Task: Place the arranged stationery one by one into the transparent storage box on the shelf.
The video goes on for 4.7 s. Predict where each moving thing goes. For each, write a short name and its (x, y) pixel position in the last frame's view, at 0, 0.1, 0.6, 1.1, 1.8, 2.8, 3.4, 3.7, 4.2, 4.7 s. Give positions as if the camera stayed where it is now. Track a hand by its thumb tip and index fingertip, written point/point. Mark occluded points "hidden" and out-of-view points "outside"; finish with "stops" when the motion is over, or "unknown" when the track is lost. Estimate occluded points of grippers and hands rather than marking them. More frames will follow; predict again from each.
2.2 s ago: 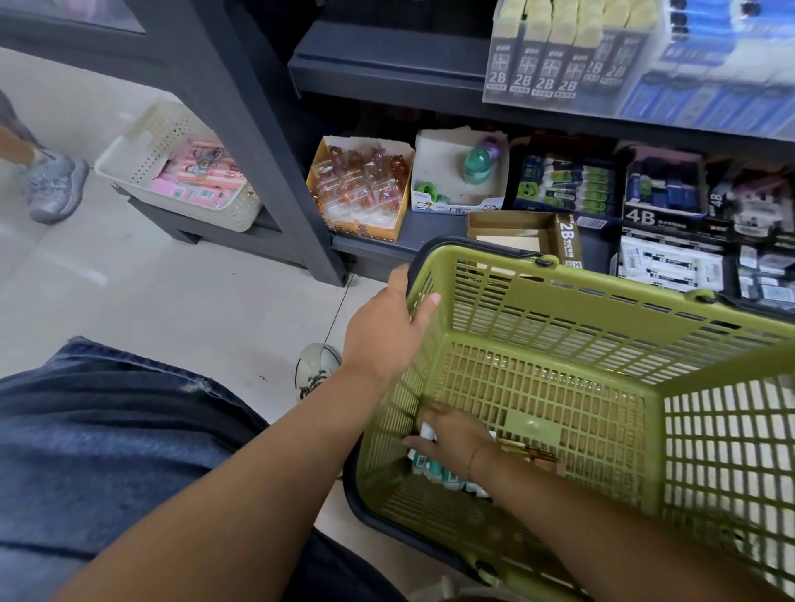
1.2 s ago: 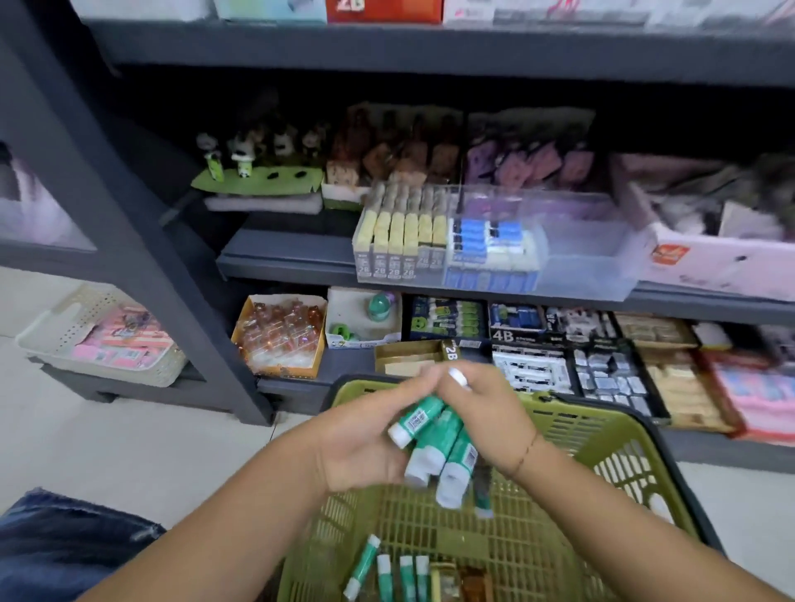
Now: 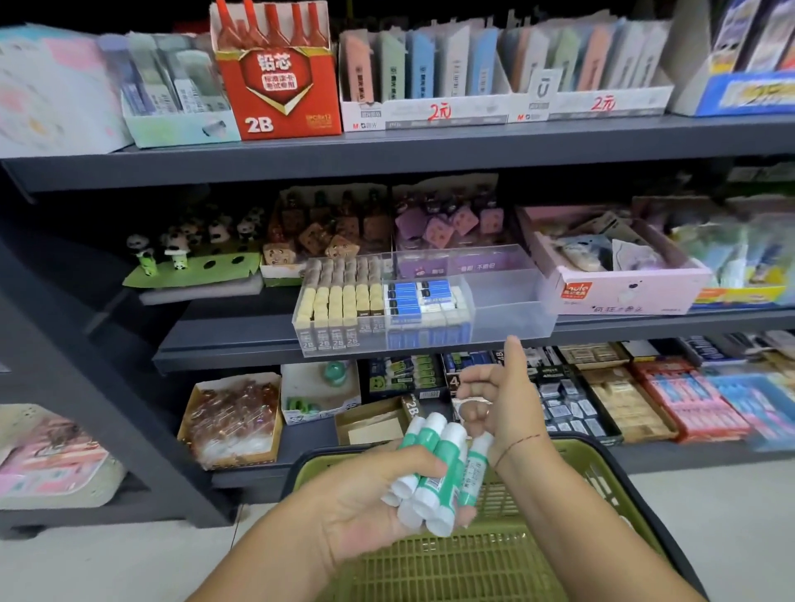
green and white glue stick: (475, 469) (474, 475) (469, 444) (456, 356) (394, 268) (377, 257) stops
green and white glue stick: hidden hidden hidden hidden hidden (339, 305) (404, 219) (395, 259) (385, 255) (385, 255)
green and white glue stick: hidden hidden hidden hidden hidden hidden (356, 332) (358, 330) (357, 328) (373, 271)
left hand: (457, 487)/(473, 460) (464, 497)/(487, 467) (476, 459)/(478, 421) (422, 383)/(429, 361) (331, 279)/(341, 278) (358, 293)/(372, 294) (363, 306)/(364, 303) (366, 312)/(372, 308) (370, 313)/(374, 309) (365, 310)/(366, 311)
right hand: (506, 338)/(458, 378) (498, 333)/(455, 375) (481, 355)/(438, 391) (445, 324)/(434, 335) (394, 248)/(391, 248) (344, 310)/(344, 321) (405, 213)/(409, 212) (403, 251)/(407, 251) (375, 247)/(383, 253) (376, 258)/(379, 266)

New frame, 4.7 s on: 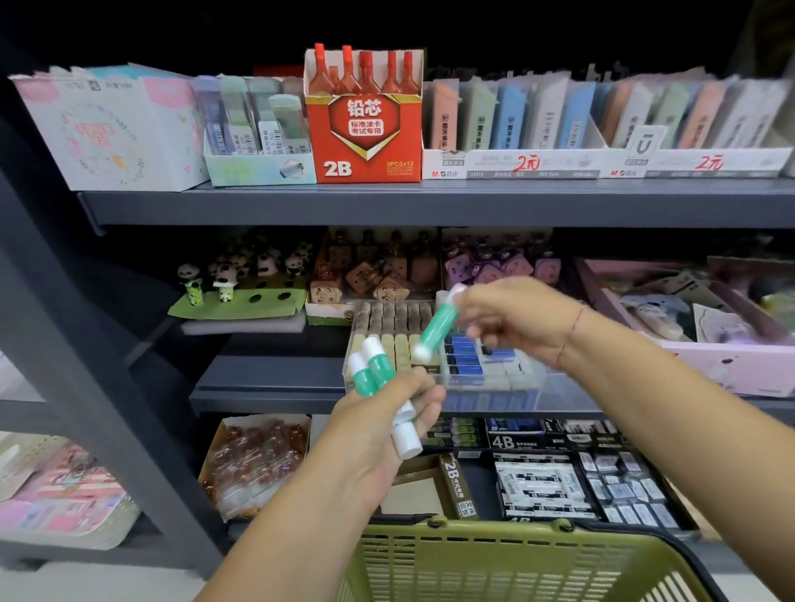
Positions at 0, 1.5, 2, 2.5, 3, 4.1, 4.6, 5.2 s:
green and white glue stick: (439, 325) (469, 309) stops
green and white glue stick: hidden (511, 294) (481, 311) stops
green and white glue stick: hidden (408, 416) (420, 387) (453, 368) (437, 343) (498, 305) (496, 315) (496, 315)
green and white glue stick: hidden (373, 393) (393, 392) (411, 391) (387, 373) (380, 379) (416, 367) (462, 305)
left hand: (433, 372)/(429, 371) (417, 377)/(418, 362) (442, 384)/(448, 381) (457, 391)/(459, 377) (429, 355)/(435, 344) (401, 358)/(407, 370) (433, 380)/(431, 350) (425, 400)/(395, 339)
right hand: (444, 313)/(449, 322) (503, 285)/(502, 276) (493, 295)/(485, 288) (445, 349)/(434, 348) (460, 367)/(469, 344) (497, 276)/(496, 276) (474, 293)/(478, 285) (461, 290)/(461, 284)

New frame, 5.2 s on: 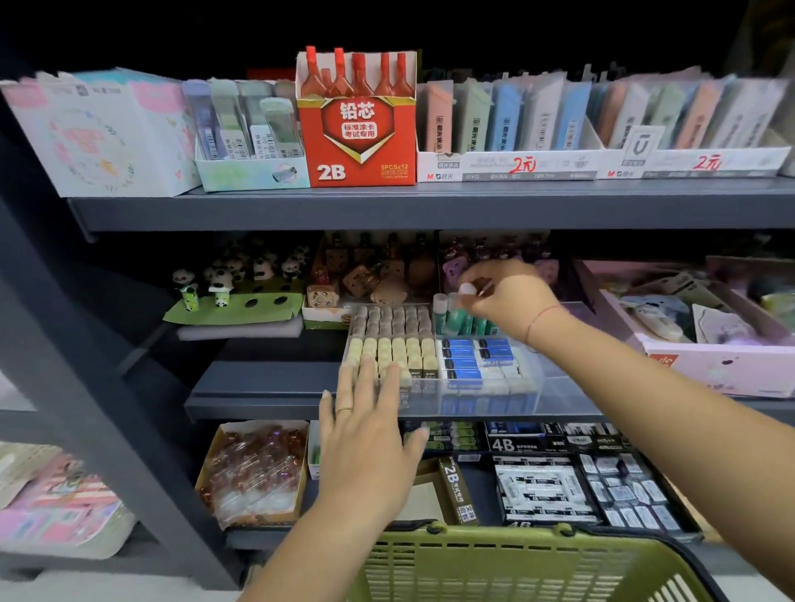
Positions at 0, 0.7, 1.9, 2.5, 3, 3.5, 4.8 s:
green plastic shopping basket: (512, 571) (512, 571) (512, 571) outside outside outside outside
green and white glue stick: (460, 308) (444, 317) (442, 317) (441, 318) (442, 316) (444, 327) (444, 327)
left hand: (423, 405)/(392, 344) (419, 408)/(387, 344) (369, 578)/(345, 542) (318, 569)/(306, 507) (322, 574)/(305, 523) (339, 580)/(316, 520) (341, 582)/(316, 525)
right hand: (458, 293)/(458, 287) (447, 319)/(452, 312) (443, 313)/(442, 303) (442, 315)/(446, 307) (446, 313)/(454, 314) (417, 517)/(421, 517) outside

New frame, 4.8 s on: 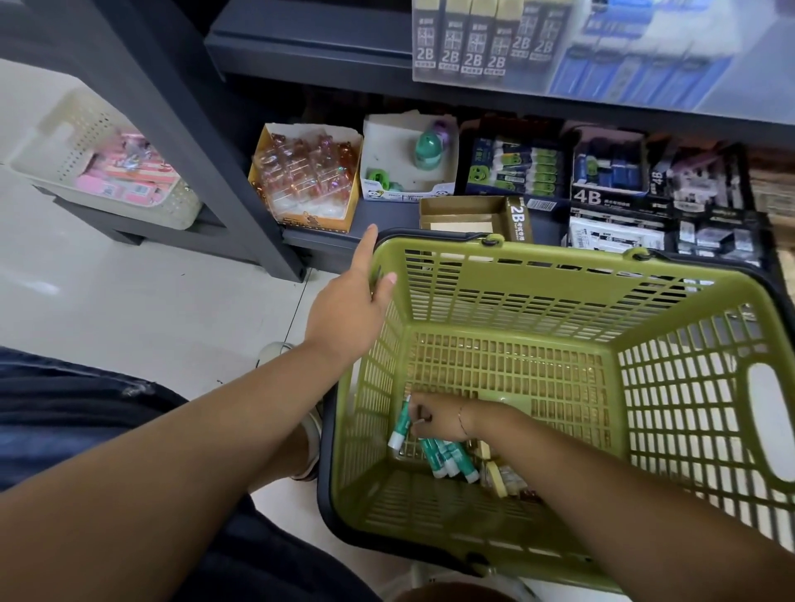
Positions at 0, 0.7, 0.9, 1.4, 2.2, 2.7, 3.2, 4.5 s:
green plastic shopping basket: (534, 403) (535, 403) (533, 403) (534, 405) (534, 407) (538, 404) (612, 289) (612, 289)
green and white glue stick: (401, 423) (401, 423) (401, 423) (401, 423) (401, 423) (393, 425) (508, 208) (513, 28)
green and white glue stick: (431, 456) (431, 456) (422, 452) (411, 464) (436, 397) (411, 409) (589, 152) outside
green and white glue stick: (446, 456) (446, 456) (446, 456) (447, 433) (449, 406) (428, 417) (626, 180) outside
left hand: (388, 271)/(366, 221) (388, 271)/(365, 222) (387, 271)/(365, 223) (389, 272)/(365, 222) (388, 271)/(365, 223) (393, 272)/(368, 224) (578, 135)/(573, 154) outside
right hand: (411, 430)/(413, 423) (420, 429)/(424, 400) (409, 453)/(408, 419) (396, 474)/(401, 465) (415, 399)/(433, 384) (387, 418)/(395, 411) (503, 175)/(490, 180) outside

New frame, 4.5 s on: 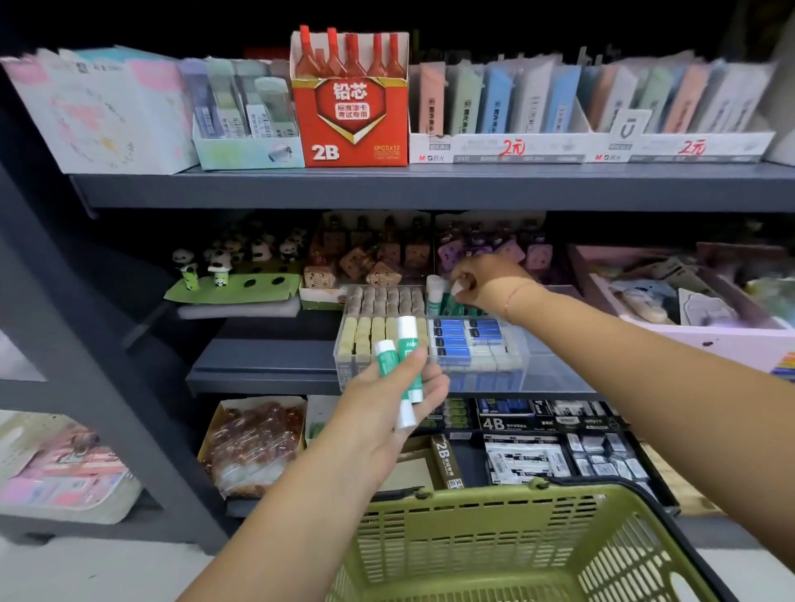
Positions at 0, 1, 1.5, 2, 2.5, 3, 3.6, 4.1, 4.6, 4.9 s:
green plastic shopping basket: (503, 559) (503, 559) (503, 559) (503, 559) (503, 559) (503, 559) (503, 559) (503, 559) outside outside
green and white glue stick: (394, 382) (405, 385) (394, 385) (418, 354) (485, 288) (482, 293) (480, 296) (481, 303) stops
green and white glue stick: (410, 359) (428, 347) (470, 295) (463, 301) stops
left hand: (427, 354)/(433, 353) (444, 360)/(436, 346) (403, 353)/(414, 360) (432, 369)/(431, 342) (426, 350)/(420, 326) (437, 379)/(409, 325) (435, 384)/(411, 326) (397, 448)/(375, 395) (344, 573)/(314, 511) (350, 560)/(319, 503)
right hand: (460, 292)/(453, 278) (437, 333)/(420, 324) (473, 282)/(475, 278) (456, 281)/(459, 279) (475, 282)/(467, 289) (487, 287)/(484, 276) (482, 290)/(485, 278) (475, 363)/(478, 363) outside outside

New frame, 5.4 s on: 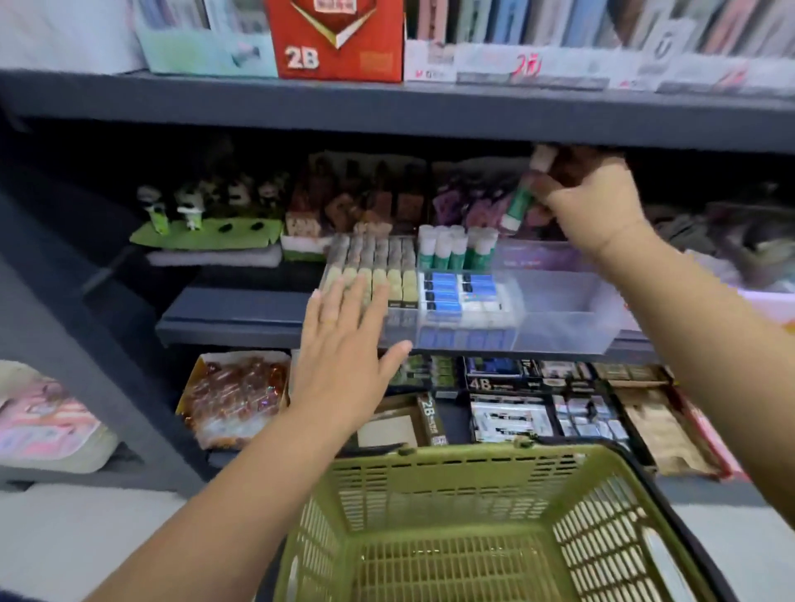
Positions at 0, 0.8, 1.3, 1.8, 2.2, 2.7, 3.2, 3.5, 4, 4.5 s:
green and white glue stick: (527, 189) (489, 247) (492, 253) stops
amber pencil sharpener with yellow cap: outside outside outside outside outside (439, 601) (502, 393) (542, 345) (536, 249) (516, 259)
amber pencil sharpener with yellow cap: hidden hidden hidden hidden hidden (426, 575) (468, 360) (481, 340) (447, 310) (460, 317)
left hand: (407, 328)/(381, 264) (408, 336)/(386, 268) (396, 351)/(374, 288) (341, 507)/(312, 452) (337, 504)/(311, 451) (352, 478)/(320, 432) (468, 344)/(489, 346) (489, 314)/(498, 325) (443, 287)/(455, 290) (456, 293)/(468, 298)
right hand: (519, 181)/(525, 158) (492, 238)/(488, 231) (512, 244)/(512, 239) outside outside outside/(414, 580) (468, 424)/(474, 349) (503, 378)/(513, 334) (531, 254)/(539, 246) (516, 260)/(515, 263)

